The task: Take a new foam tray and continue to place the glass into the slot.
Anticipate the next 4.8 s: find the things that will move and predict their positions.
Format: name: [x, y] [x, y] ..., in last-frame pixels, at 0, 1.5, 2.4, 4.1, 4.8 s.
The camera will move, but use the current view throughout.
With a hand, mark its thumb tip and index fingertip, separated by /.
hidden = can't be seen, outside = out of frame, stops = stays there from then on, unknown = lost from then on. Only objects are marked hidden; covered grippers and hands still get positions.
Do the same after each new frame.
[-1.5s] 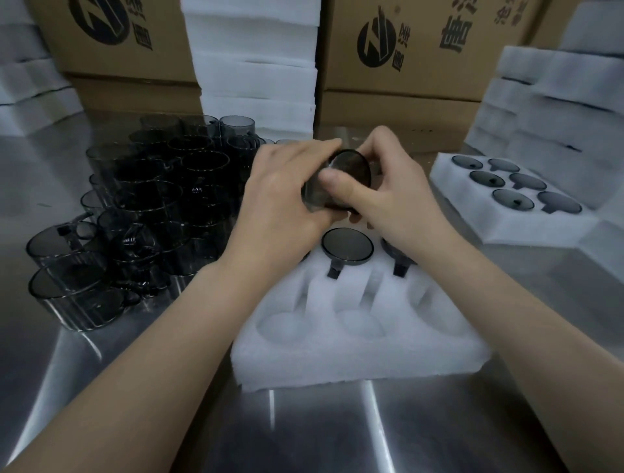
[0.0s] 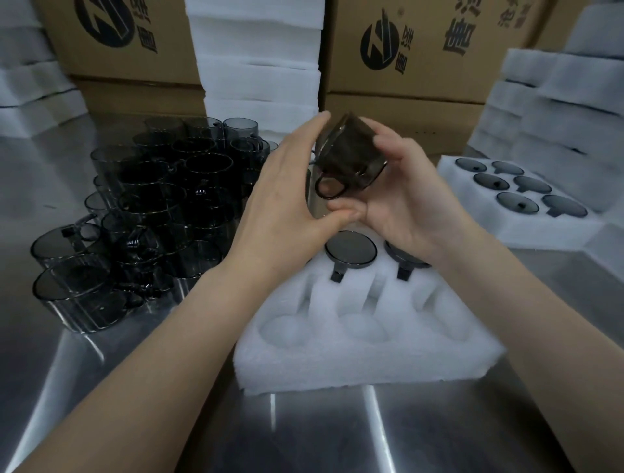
smoky gray glass cup with handle: [349, 154] [355, 179] [358, 185] [345, 193] [293, 294]
left hand: [359, 209]/[325, 116] [363, 214]/[353, 134] [369, 229]/[371, 133] [352, 229]/[352, 162] [324, 344]/[353, 255]
right hand: [363, 143]/[336, 131] [363, 137]/[319, 150] [356, 140]/[311, 153] [357, 174]/[331, 136] [362, 161]/[342, 151]

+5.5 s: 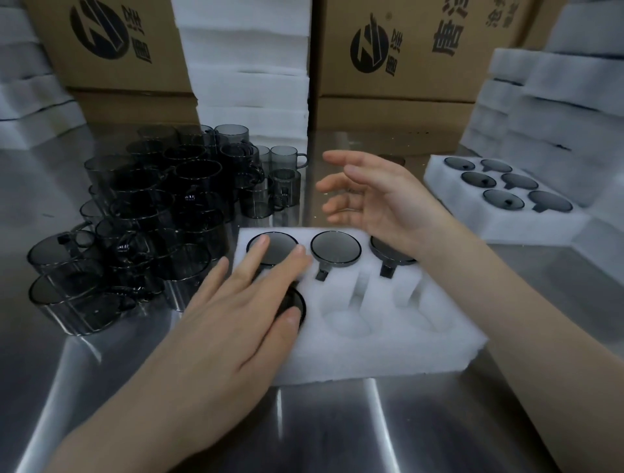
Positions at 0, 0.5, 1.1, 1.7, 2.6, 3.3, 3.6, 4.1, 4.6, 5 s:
smoky gray glass cup with handle: [291, 308] [273, 312] stops
smoky gray glass cup with handle: [241, 162] [241, 162] [239, 160] [288, 146] [314, 180] [306, 164] [317, 172] [302, 165] [298, 157] [313, 161]
left hand: [299, 311]/[333, 261] [340, 225]/[341, 212] [332, 228]/[313, 241] [306, 191]/[278, 163] [323, 214]/[318, 154] [309, 191]/[301, 133] [326, 207]/[317, 136] [300, 190]/[309, 149] [317, 183]/[293, 151] [314, 149]/[321, 173]
right hand: [340, 170]/[322, 160] [362, 181]/[344, 170] [248, 171]/[236, 142] [295, 154]/[299, 152] [314, 144]/[339, 160] [306, 176]/[326, 152] [332, 130]/[343, 158] [310, 183]/[317, 157] [349, 130]/[322, 131] [309, 158]/[315, 124]

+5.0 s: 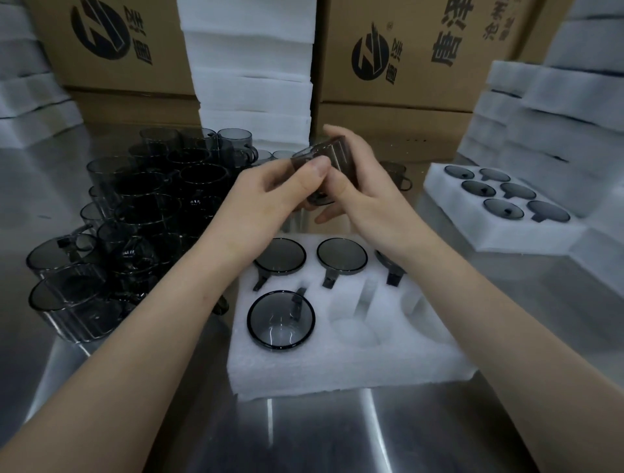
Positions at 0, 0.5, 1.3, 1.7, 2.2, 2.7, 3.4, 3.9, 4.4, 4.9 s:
smoky gray glass cup with handle: [325, 169] [331, 179] [306, 182] [330, 194] [316, 179] [318, 197] [317, 191] [305, 185] [314, 188] [313, 188]
left hand: [325, 157]/[329, 181] [326, 205]/[337, 193] [345, 206]/[314, 138] [344, 229]/[330, 134] [353, 204]/[314, 139] [334, 231]/[329, 166] [334, 229]/[328, 155] [338, 216]/[300, 158] [334, 226]/[293, 174] [334, 224]/[296, 177]
right hand: [318, 166]/[323, 131] [359, 135]/[324, 145] [315, 175]/[316, 163] [330, 156]/[337, 170] [320, 164]/[328, 159] [325, 165]/[334, 177] [349, 146]/[336, 177] [315, 200]/[314, 161] [334, 161]/[313, 157] [324, 169]/[324, 174]

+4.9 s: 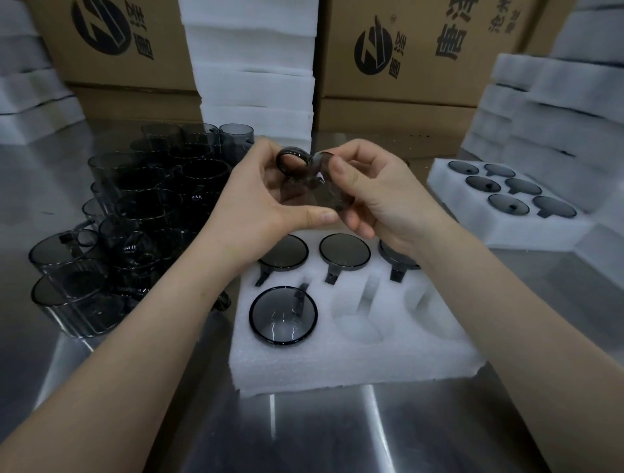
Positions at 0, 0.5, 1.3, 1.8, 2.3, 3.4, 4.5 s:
smoky gray glass cup with handle: [316, 182] [339, 201] [385, 290] [385, 300] [385, 312] [364, 312] [364, 312]
smoky gray glass cup with handle: hidden hidden hidden hidden [362, 173] [362, 176] [313, 197]
left hand: [337, 218]/[298, 171] [379, 212]/[355, 127] [428, 325]/[393, 265] [434, 328]/[386, 280] [433, 312]/[385, 264] [385, 324]/[358, 219] [326, 212]/[325, 175]
right hand: [327, 163]/[326, 169] [374, 130]/[339, 153] [376, 149]/[356, 157] [367, 155]/[349, 165] [384, 158]/[365, 161] [372, 179]/[369, 183] [330, 203]/[316, 170]

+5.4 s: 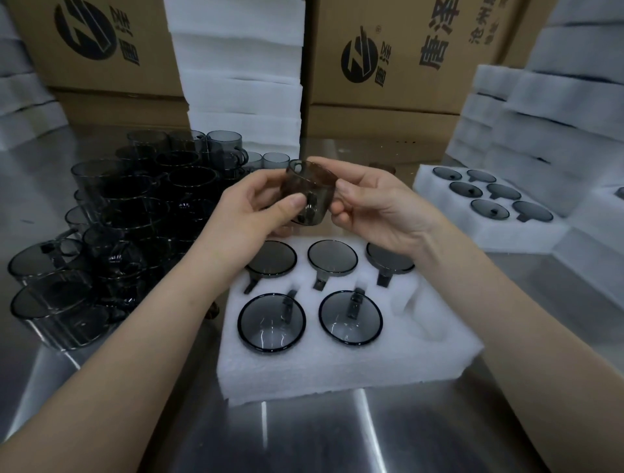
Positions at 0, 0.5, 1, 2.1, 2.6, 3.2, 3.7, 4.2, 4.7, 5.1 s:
smoky gray glass cup with handle: [308, 193] [313, 208] [287, 183] [290, 198] [287, 191] [293, 186] [312, 206] [302, 190] [308, 204] [316, 198]
left hand: [300, 199]/[301, 176] [329, 224]/[312, 179] [321, 207]/[275, 162] [322, 222]/[285, 180] [322, 214]/[290, 164] [317, 213]/[275, 163] [333, 233]/[317, 168] [322, 218]/[312, 169] [311, 230]/[304, 140] [317, 236]/[319, 159]
right hand: [333, 191]/[306, 167] [312, 178]/[314, 177] [302, 191]/[314, 211] [312, 180]/[343, 213] [309, 186]/[322, 213] [326, 171]/[321, 157] [310, 184]/[330, 176] [322, 194]/[308, 163] [313, 172]/[328, 178] [293, 221]/[302, 160]

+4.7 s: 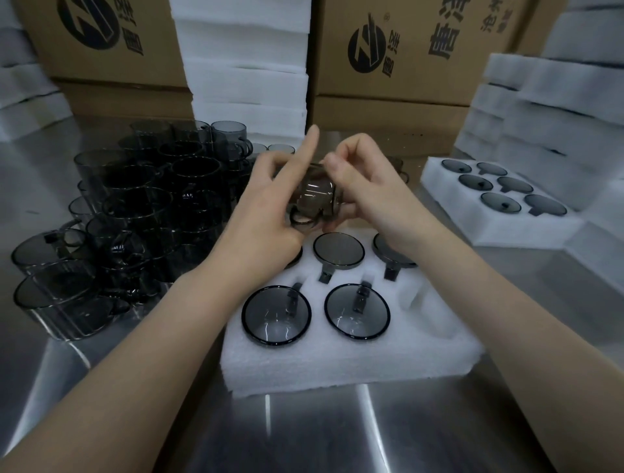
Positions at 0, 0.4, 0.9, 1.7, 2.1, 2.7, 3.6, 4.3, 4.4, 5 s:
smoky gray glass cup with handle: [314, 195] [322, 189] [322, 188] [332, 177] [321, 188] [333, 182] [332, 200] [318, 186] [318, 190] [311, 193]
left hand: [317, 222]/[311, 128] [323, 227]/[326, 148] [341, 220]/[327, 146] [332, 215]/[328, 125] [341, 214]/[319, 136] [340, 219]/[333, 131] [345, 235]/[329, 130] [337, 207]/[303, 135] [339, 215]/[301, 136] [335, 178]/[316, 165]
right hand: [320, 161]/[335, 168] [298, 212]/[308, 149] [315, 175]/[314, 134] [343, 132]/[295, 154] [327, 154]/[305, 165] [338, 136]/[294, 155] [331, 161]/[343, 165] [325, 156]/[307, 175] [322, 155]/[309, 172] [318, 155]/[305, 180]

